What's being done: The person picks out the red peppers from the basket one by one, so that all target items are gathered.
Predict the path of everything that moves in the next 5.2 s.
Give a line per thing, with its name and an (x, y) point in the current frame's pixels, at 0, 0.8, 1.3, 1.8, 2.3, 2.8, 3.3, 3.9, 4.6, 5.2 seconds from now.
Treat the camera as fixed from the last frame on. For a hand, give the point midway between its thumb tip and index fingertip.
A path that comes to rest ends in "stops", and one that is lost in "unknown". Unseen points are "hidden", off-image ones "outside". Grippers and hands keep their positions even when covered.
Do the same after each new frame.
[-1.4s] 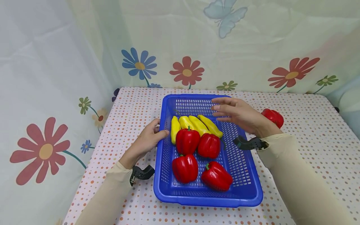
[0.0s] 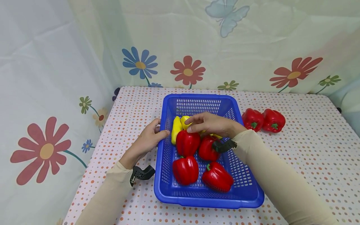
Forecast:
red bell pepper: (188, 142) (186, 147) (186, 147) (187, 140) (194, 134) (207, 130) (217, 128) (230, 127) (244, 126) (257, 123)
right hand: (194, 128) (193, 139) (192, 138) (195, 130) (203, 124) (216, 121) (227, 119) (241, 117) (256, 115) (271, 113)

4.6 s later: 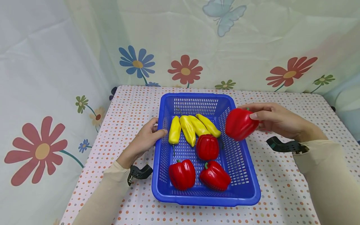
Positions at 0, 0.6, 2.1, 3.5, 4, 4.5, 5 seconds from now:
red bell pepper: (241, 124) (254, 121) (257, 134) (255, 142) stops
right hand: (253, 114) (267, 112) (271, 126) (265, 133) (267, 133) (269, 132) (265, 132)

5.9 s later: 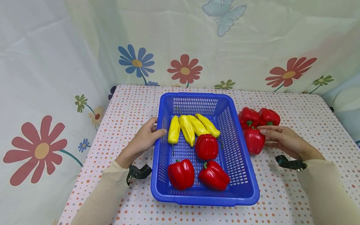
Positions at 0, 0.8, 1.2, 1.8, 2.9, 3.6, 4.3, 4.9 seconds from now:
red bell pepper: (206, 147) (206, 147) (206, 147) (206, 147) (204, 152) (204, 149) (215, 140) (227, 136)
right hand: (267, 130) (257, 110) (224, 122) (210, 132) (208, 147) (210, 142) (224, 133) (238, 127)

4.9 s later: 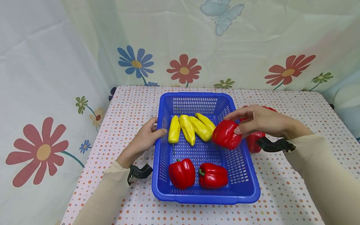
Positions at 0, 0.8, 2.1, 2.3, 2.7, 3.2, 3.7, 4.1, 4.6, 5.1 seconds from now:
red bell pepper: (227, 134) (247, 129) hidden hidden (284, 138) (282, 140) (279, 142) (277, 140) (276, 138) (274, 137)
right hand: (238, 126) (261, 122) unknown

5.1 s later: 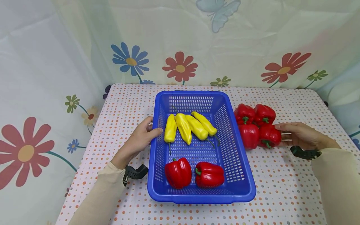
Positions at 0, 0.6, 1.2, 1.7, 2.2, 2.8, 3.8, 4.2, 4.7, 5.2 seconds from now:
right hand: (281, 127) (282, 127) (288, 120) (267, 113) (222, 141) (208, 161) (209, 171) (210, 171) (210, 166) (215, 162)

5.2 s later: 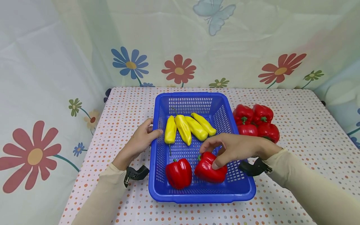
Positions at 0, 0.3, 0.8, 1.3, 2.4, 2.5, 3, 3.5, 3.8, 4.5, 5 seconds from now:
red bell pepper: (211, 167) (214, 165) (221, 160) (230, 156) (254, 153) (257, 153) (263, 155) (261, 158) (259, 161) (256, 162) (256, 162)
right hand: (215, 162) (218, 158) (228, 152) (239, 147) (266, 142) (269, 143) (278, 147) (274, 150) (271, 153) (267, 153) (266, 154)

